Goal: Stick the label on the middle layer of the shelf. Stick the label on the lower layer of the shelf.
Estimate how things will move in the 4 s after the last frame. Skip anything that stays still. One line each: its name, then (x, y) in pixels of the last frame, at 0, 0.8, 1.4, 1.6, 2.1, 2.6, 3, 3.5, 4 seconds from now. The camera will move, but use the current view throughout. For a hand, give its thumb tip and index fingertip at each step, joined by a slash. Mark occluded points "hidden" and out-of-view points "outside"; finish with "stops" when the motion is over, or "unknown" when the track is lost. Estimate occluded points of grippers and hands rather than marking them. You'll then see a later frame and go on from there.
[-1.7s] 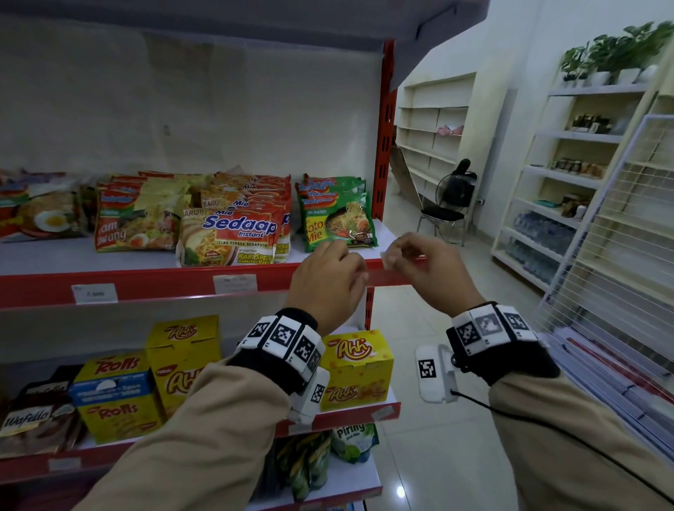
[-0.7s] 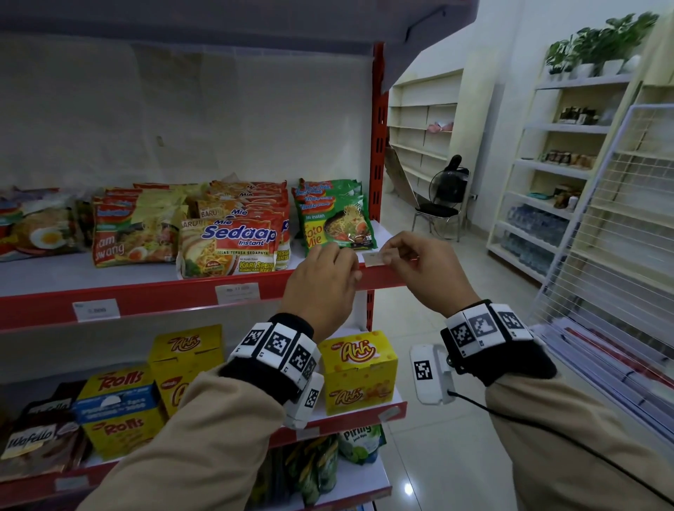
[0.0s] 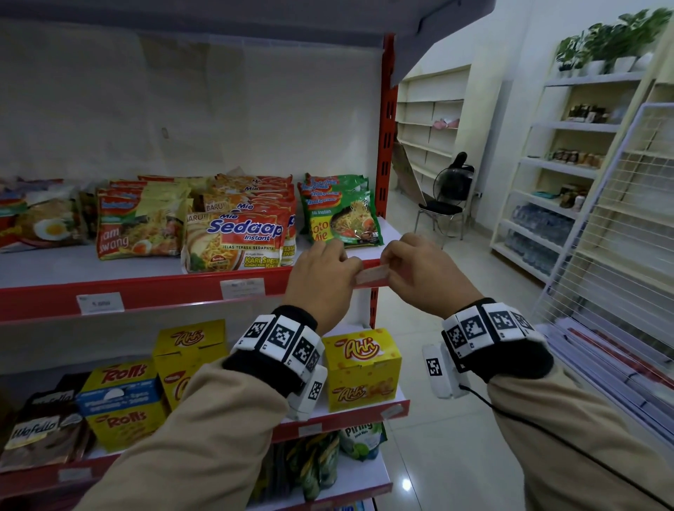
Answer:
small white price label: (392, 411) (392, 411) (392, 411) (392, 411) (392, 411) (392, 411) (392, 411) (380, 417) (379, 420)
left hand: (351, 269)/(351, 267) (352, 273)/(352, 265) (348, 335)/(345, 284) (346, 385)/(349, 336) (359, 466)/(356, 413) (361, 461)/(358, 413) (363, 448)/(360, 415) stops
right hand: (387, 272)/(383, 264) (390, 275)/(388, 265) (392, 318)/(396, 282) (392, 374)/(393, 346) (391, 447)/(406, 410) (397, 435)/(405, 405) (404, 420)/(403, 407) (396, 416)/(393, 410) (393, 417)/(389, 413)

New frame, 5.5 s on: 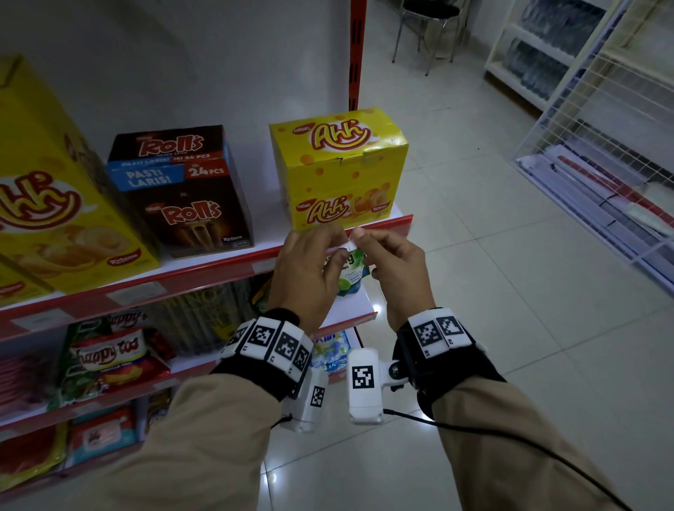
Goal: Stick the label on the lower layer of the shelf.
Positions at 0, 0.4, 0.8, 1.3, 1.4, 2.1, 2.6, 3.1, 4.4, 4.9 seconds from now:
small white price label: (349, 238) (355, 238) (354, 247) (361, 254) (361, 249) (365, 240) (361, 243) (363, 241) (355, 242) (355, 242)
left hand: (339, 252)/(341, 238) (346, 248)/(338, 252) (348, 250)/(342, 248) (346, 254)/(340, 253) (339, 257)/(342, 250) (351, 259)/(344, 241) (342, 257)/(338, 246) (334, 267)/(339, 242) (227, 303)/(238, 270) (226, 302)/(238, 273)
right hand: (359, 234)/(356, 236) (365, 228)/(366, 219) (363, 239)/(366, 231) (368, 249)/(365, 244) (377, 239)/(370, 236) (372, 244)/(370, 231) (374, 238)/(373, 236) (381, 248)/(373, 235) (277, 276)/(271, 265) (269, 271)/(269, 264)

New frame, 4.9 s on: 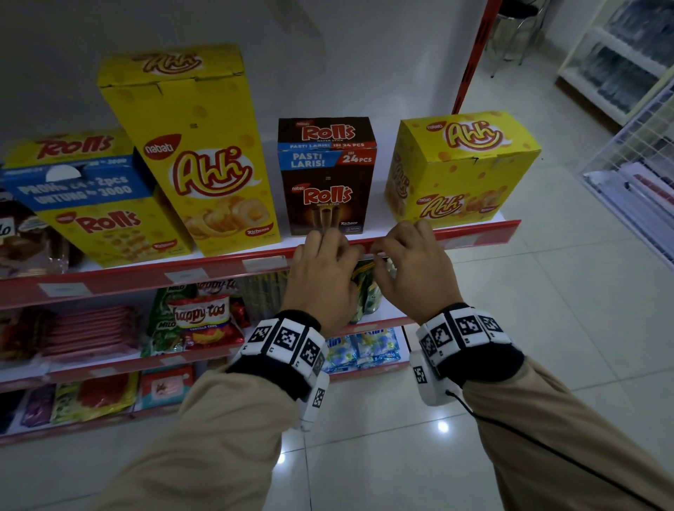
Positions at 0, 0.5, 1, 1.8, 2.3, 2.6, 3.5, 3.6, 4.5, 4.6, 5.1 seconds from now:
small white price label: (366, 256) (380, 230) (361, 244) (348, 255) (340, 259) (343, 258) (349, 255) stops
small white price label: (264, 263) (264, 263) (264, 263) (264, 263) (264, 263) (264, 263) (264, 263) (264, 263) (263, 267) (256, 269) (252, 252)
left hand: (342, 281)/(352, 256) (361, 251)/(350, 239) (342, 254)/(341, 251) (320, 271)/(317, 255) (317, 278)/(314, 258) (317, 278)/(315, 256) (227, 314)/(231, 270) (229, 313)/(232, 269) (235, 308)/(239, 265) (232, 306)/(235, 267) (230, 279)/(228, 253)
right hand: (382, 258)/(382, 252) (379, 238)/(384, 223) (377, 240)/(369, 236) (356, 259)/(352, 246) (357, 254)/(354, 250) (366, 268)/(358, 254) (291, 280)/(279, 260) (288, 282)/(279, 260) (273, 281)/(272, 262) (269, 273)/(271, 262) (251, 250)/(260, 222)

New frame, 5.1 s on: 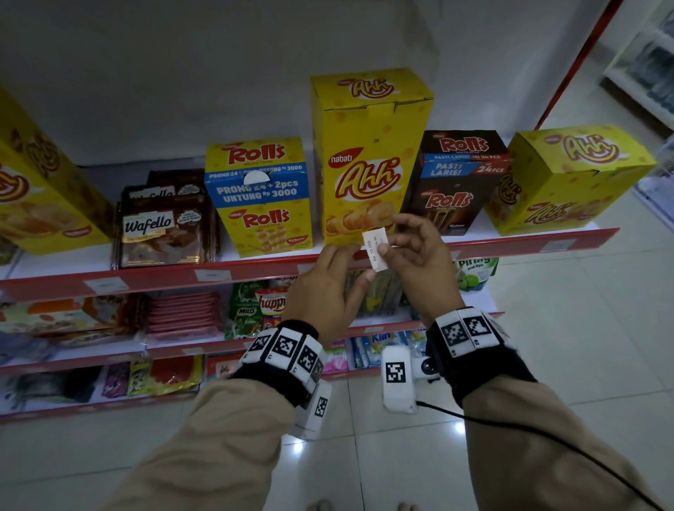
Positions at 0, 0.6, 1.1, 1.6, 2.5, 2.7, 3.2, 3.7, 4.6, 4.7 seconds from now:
small white price label: (376, 249) (370, 257) (364, 248) (371, 260) (371, 264) (372, 262) (378, 260) (352, 261) stops
left hand: (368, 272)/(358, 249) (350, 274)/(345, 266) (346, 268)/(345, 255) (351, 274)/(347, 262) (345, 283)/(347, 264) (345, 286)/(345, 266) (348, 288)/(344, 264) (322, 299)/(325, 269) (286, 302)/(292, 266) (287, 303)/(293, 266)
right hand: (383, 247)/(391, 222) (371, 262)/(362, 240) (383, 246)/(378, 241) (386, 259)/(386, 255) (390, 261)/(393, 258) (394, 264)/(393, 257) (403, 273)/(392, 256) (367, 289)/(365, 264) (320, 283)/(317, 269) (318, 284)/(315, 269)

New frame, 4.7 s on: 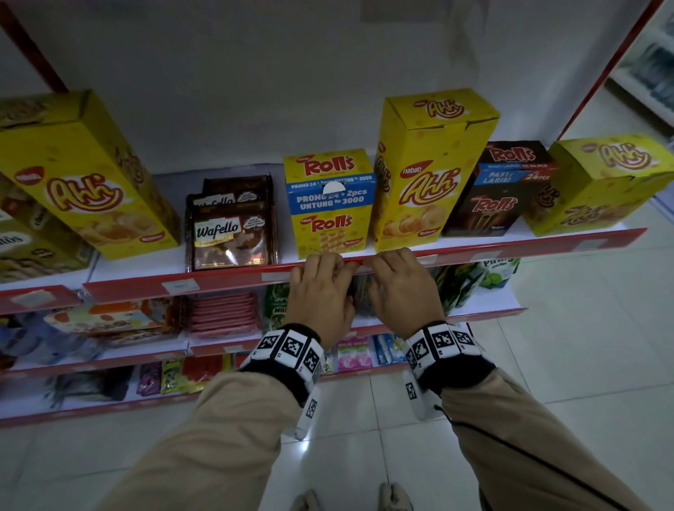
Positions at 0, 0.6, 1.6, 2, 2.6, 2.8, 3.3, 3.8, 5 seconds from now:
small white price label: (362, 268) (360, 268) (349, 260) (337, 266) stops
left hand: (347, 300)/(351, 267) (337, 295)/(341, 268) (329, 279)/(329, 270) (321, 275)/(321, 258) (321, 283)/(321, 269) (319, 285)/(320, 270) (322, 287)/(322, 269) (301, 305)/(319, 268) (248, 309)/(258, 278)
right hand: (376, 282)/(373, 269) (381, 270)/(378, 257) (366, 257)/(360, 251) (355, 260)/(351, 256) (363, 272)/(357, 267) (366, 276)/(358, 269) (366, 289)/(356, 267) (355, 291)/(345, 266) (284, 297)/(278, 276)

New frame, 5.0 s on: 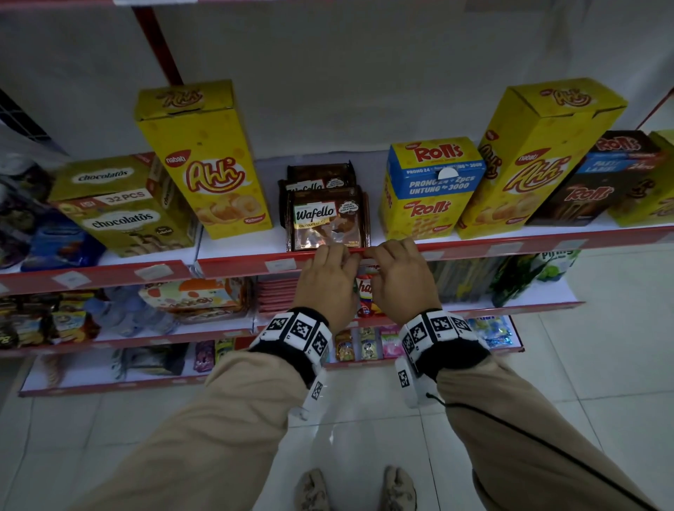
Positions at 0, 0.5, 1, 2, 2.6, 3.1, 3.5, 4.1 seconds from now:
small white price label: (368, 261) (360, 261) (355, 247) (330, 254) (332, 263) (331, 264) (331, 262) hidden
left hand: (348, 288)/(354, 260) (340, 278)/(345, 257) (343, 255)/(339, 252) (313, 267)/(313, 247) (317, 273)/(315, 258) (314, 276)/(314, 260) (308, 279)/(308, 261) (245, 308)/(249, 265)
right hand: (381, 277)/(373, 258) (376, 261)/(375, 255) (356, 253)/(364, 237) (345, 247)/(342, 244) (353, 264)/(350, 260) (353, 267)/(349, 260) (346, 273)/(345, 255) (299, 282)/(293, 260)

